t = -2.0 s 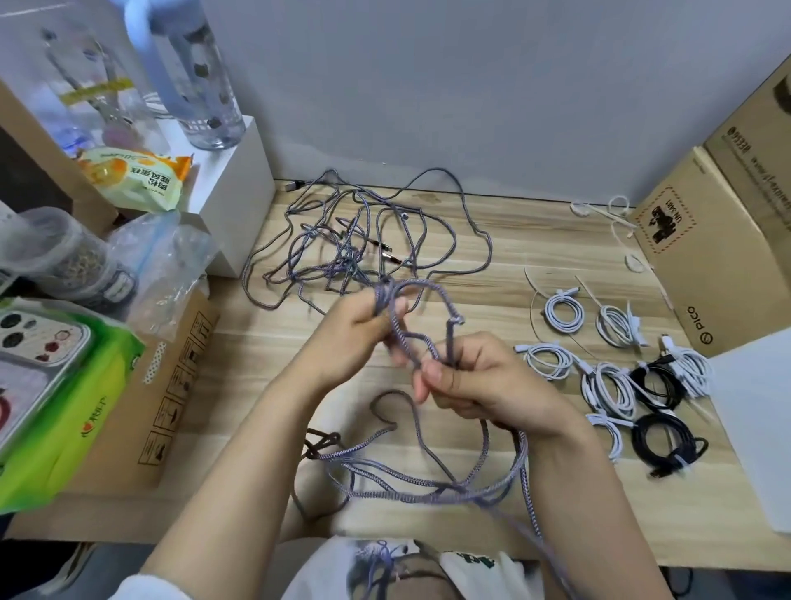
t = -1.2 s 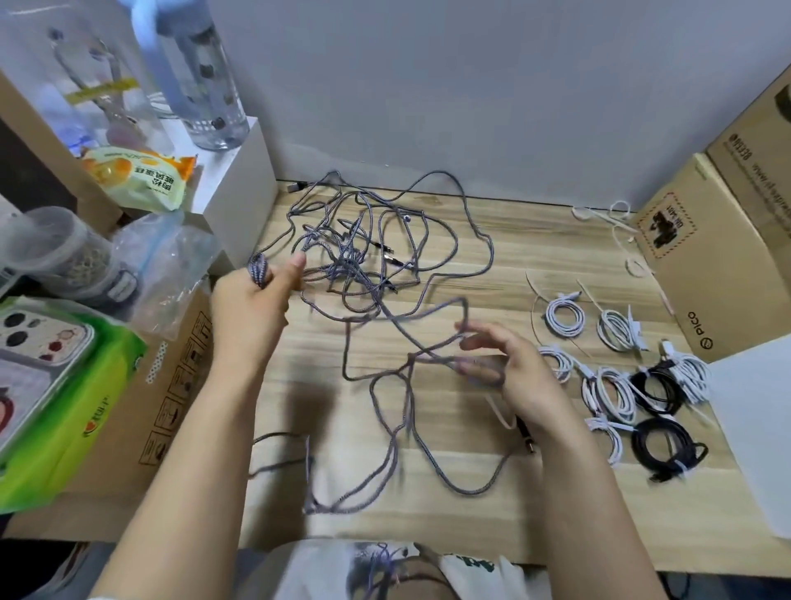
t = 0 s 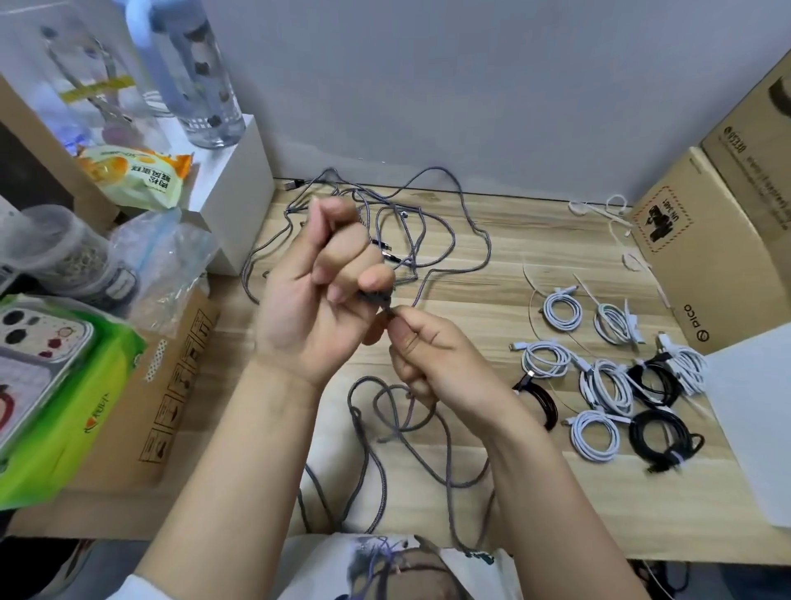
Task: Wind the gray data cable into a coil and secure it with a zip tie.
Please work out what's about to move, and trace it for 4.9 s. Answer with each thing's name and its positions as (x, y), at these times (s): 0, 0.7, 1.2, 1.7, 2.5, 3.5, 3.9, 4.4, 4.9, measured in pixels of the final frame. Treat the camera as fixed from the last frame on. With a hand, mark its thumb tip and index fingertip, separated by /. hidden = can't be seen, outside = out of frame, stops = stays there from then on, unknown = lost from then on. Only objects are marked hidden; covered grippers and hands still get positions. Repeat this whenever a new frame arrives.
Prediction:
gray braided data cable: (381, 301) (381, 383) (388, 336) (379, 263) (382, 274) (370, 253) (395, 268) (386, 325) (380, 321)
left hand: (347, 197)/(361, 206) (426, 312)/(405, 365) (398, 307)/(357, 340) (345, 213)/(355, 215) (410, 276)/(424, 265) (324, 195)/(351, 223) (427, 286)/(434, 277) (436, 379)/(413, 371) (435, 363)/(408, 368)
right hand: (387, 315)/(377, 343) (376, 362)/(395, 388) (404, 327)/(439, 363) (448, 297)/(442, 322) (404, 335)/(403, 349) (407, 324)/(387, 356) (399, 397)/(402, 387) (442, 319)/(439, 330) (454, 310)/(434, 306)

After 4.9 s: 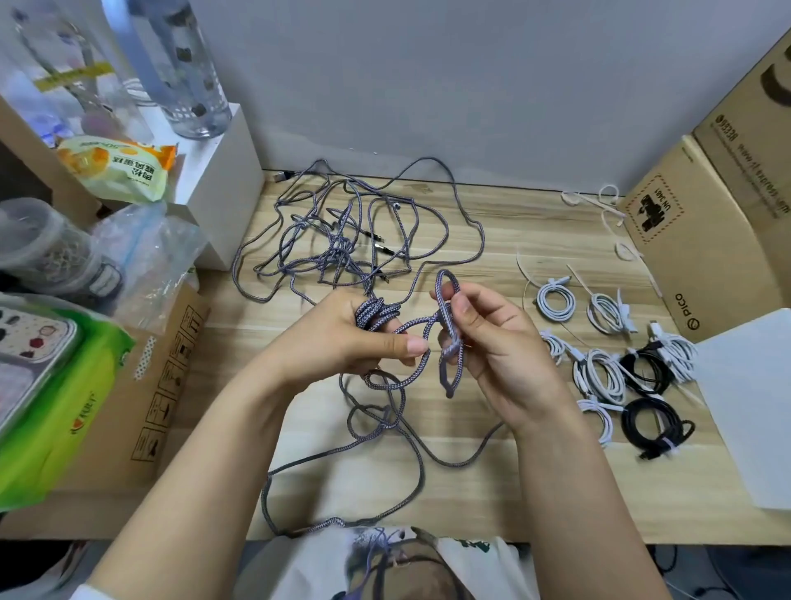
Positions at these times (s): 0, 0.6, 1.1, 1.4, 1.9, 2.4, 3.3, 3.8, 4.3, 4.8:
gray braided data cable: (374, 314) (355, 297) (354, 310) (346, 307) (332, 303) (323, 297) (316, 269) (262, 257) (409, 316) (421, 326)
left hand: (430, 356)/(403, 362) (402, 317)/(393, 339) (410, 353)/(374, 343) (400, 341)/(366, 330) (399, 350)/(367, 330) (390, 347)/(363, 321) (378, 277)/(358, 288) (314, 236)/(313, 258) (260, 223)/(275, 248) (241, 225)/(265, 250)
right hand: (450, 303)/(429, 298) (459, 283)/(446, 286) (488, 267)/(508, 265) (506, 251)/(503, 259) (524, 259)/(534, 275) (536, 250)/(502, 234) (390, 396)/(428, 369) (446, 311)/(452, 330) (434, 274)/(419, 276) (454, 368)/(447, 353)

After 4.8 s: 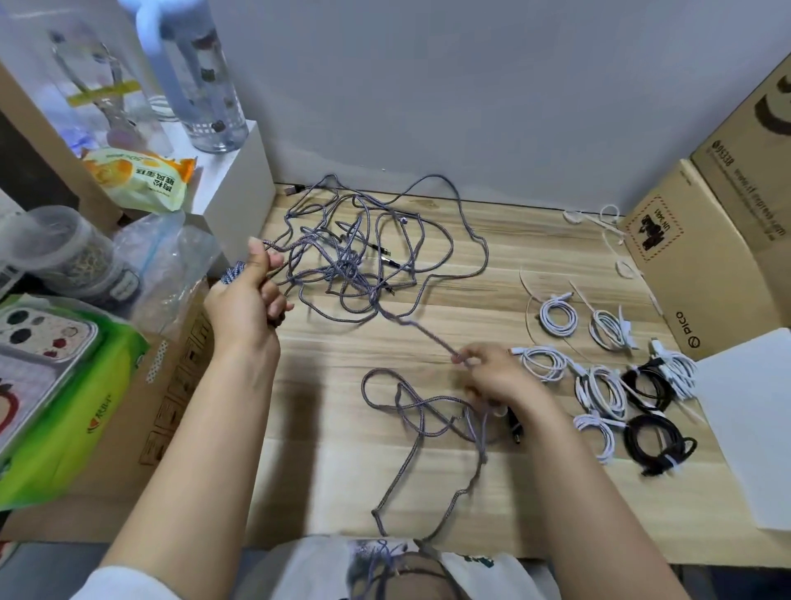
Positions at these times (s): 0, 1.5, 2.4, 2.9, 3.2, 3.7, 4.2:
gray braided data cable: (426, 336) (367, 320) (390, 323) (380, 285) (349, 254) (420, 334) (402, 283)
left hand: (257, 235)/(278, 260) (284, 205)/(305, 240) (421, 338)/(381, 369) (360, 208)/(386, 207) (378, 237)/(393, 242) (432, 305)/(408, 367) (392, 251)/(398, 308)
right hand: (458, 379)/(451, 365) (423, 342)/(400, 329) (445, 264)/(443, 256) (390, 325)/(395, 358) (374, 352)/(391, 379) (425, 321)/(437, 349) (448, 289)/(450, 337)

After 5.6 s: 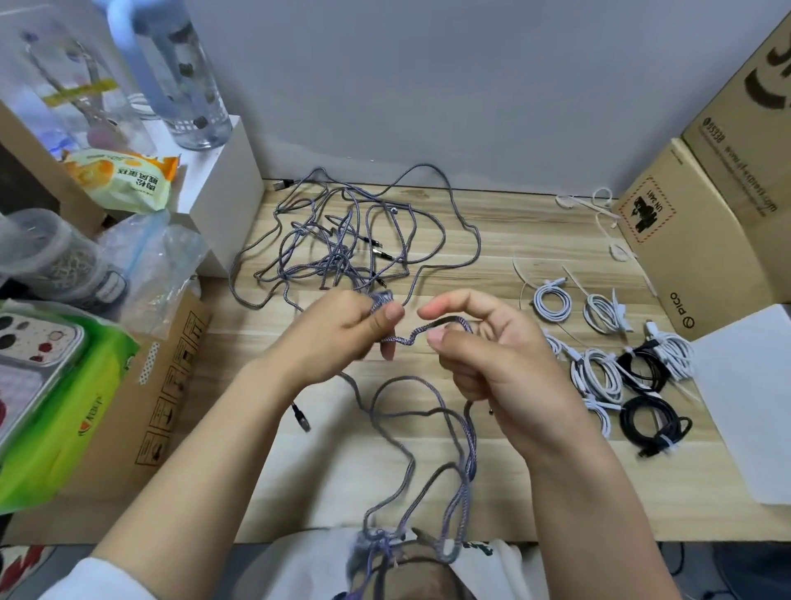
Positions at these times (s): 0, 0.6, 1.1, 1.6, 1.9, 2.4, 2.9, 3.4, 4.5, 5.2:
gray braided data cable: (398, 336) (379, 297) (379, 280) (406, 268) (414, 351) (384, 290) (348, 268) (352, 266) (319, 265) (342, 299)
left hand: (406, 300)/(388, 352) (380, 264)/(359, 348) (331, 189)/(370, 206) (447, 280)/(430, 308) (455, 287)/(417, 373) (387, 285)/(354, 316) (385, 280)/(387, 309) (406, 278)/(412, 289) (361, 269)/(368, 285) (376, 350)/(371, 356)
right hand: (422, 339)/(419, 319) (421, 301)/(418, 323) (373, 343)/(388, 384) (413, 346)/(429, 369) (441, 345)/(435, 339) (436, 322)/(442, 305) (473, 298)/(475, 301) (455, 304)/(444, 315) (427, 309)/(442, 317) (499, 245)/(497, 224)

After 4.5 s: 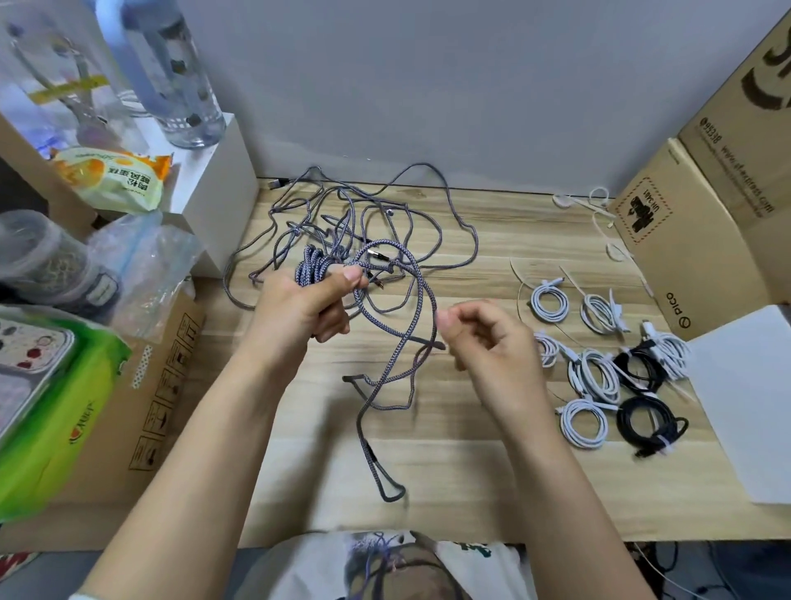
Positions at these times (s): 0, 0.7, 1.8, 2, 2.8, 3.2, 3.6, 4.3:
gray braided data cable: (316, 267) (341, 303) (300, 252) (345, 266) (345, 269) (366, 307) (296, 269) (315, 259)
left hand: (359, 272)/(367, 288) (375, 356)/(371, 361) (341, 244)/(352, 278) (378, 265)/(400, 283) (380, 252)/(367, 303) (400, 312)/(395, 341) (334, 267)/(342, 287) (373, 268)/(364, 298)
right hand: (426, 311)/(442, 320) (499, 247)/(498, 226) (414, 320)/(402, 328) (410, 306)/(401, 307) (366, 290)/(382, 303) (505, 215)/(493, 234) (459, 263)/(446, 292) (375, 292)/(384, 250)

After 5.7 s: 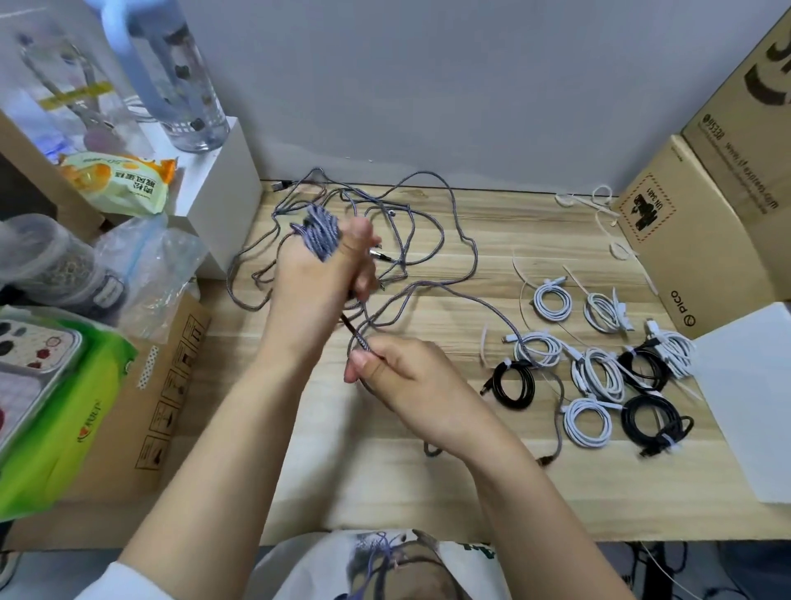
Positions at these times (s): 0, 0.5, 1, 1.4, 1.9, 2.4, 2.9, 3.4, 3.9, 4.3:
gray braided data cable: (320, 233) (383, 307) (383, 288) (348, 227) (383, 293) (387, 280) (369, 254) (395, 336) (341, 254) (389, 299)
left hand: (360, 207)/(370, 242) (386, 288)/(400, 369) (393, 290)/(395, 355) (391, 217)/(404, 249) (415, 282)/(403, 344) (391, 284)/(399, 332) (389, 233)/(426, 273) (393, 274)/(426, 386) (292, 182)/(384, 225) (384, 246)/(447, 285)
right hand: (349, 356)/(350, 386) (409, 304)/(423, 343) (424, 276)/(429, 328) (350, 378)/(361, 389) (403, 335)/(428, 371) (438, 288)/(431, 328) (382, 356)/(392, 394) (408, 321)/(451, 350) (413, 322)/(414, 362) (382, 348)/(410, 386)

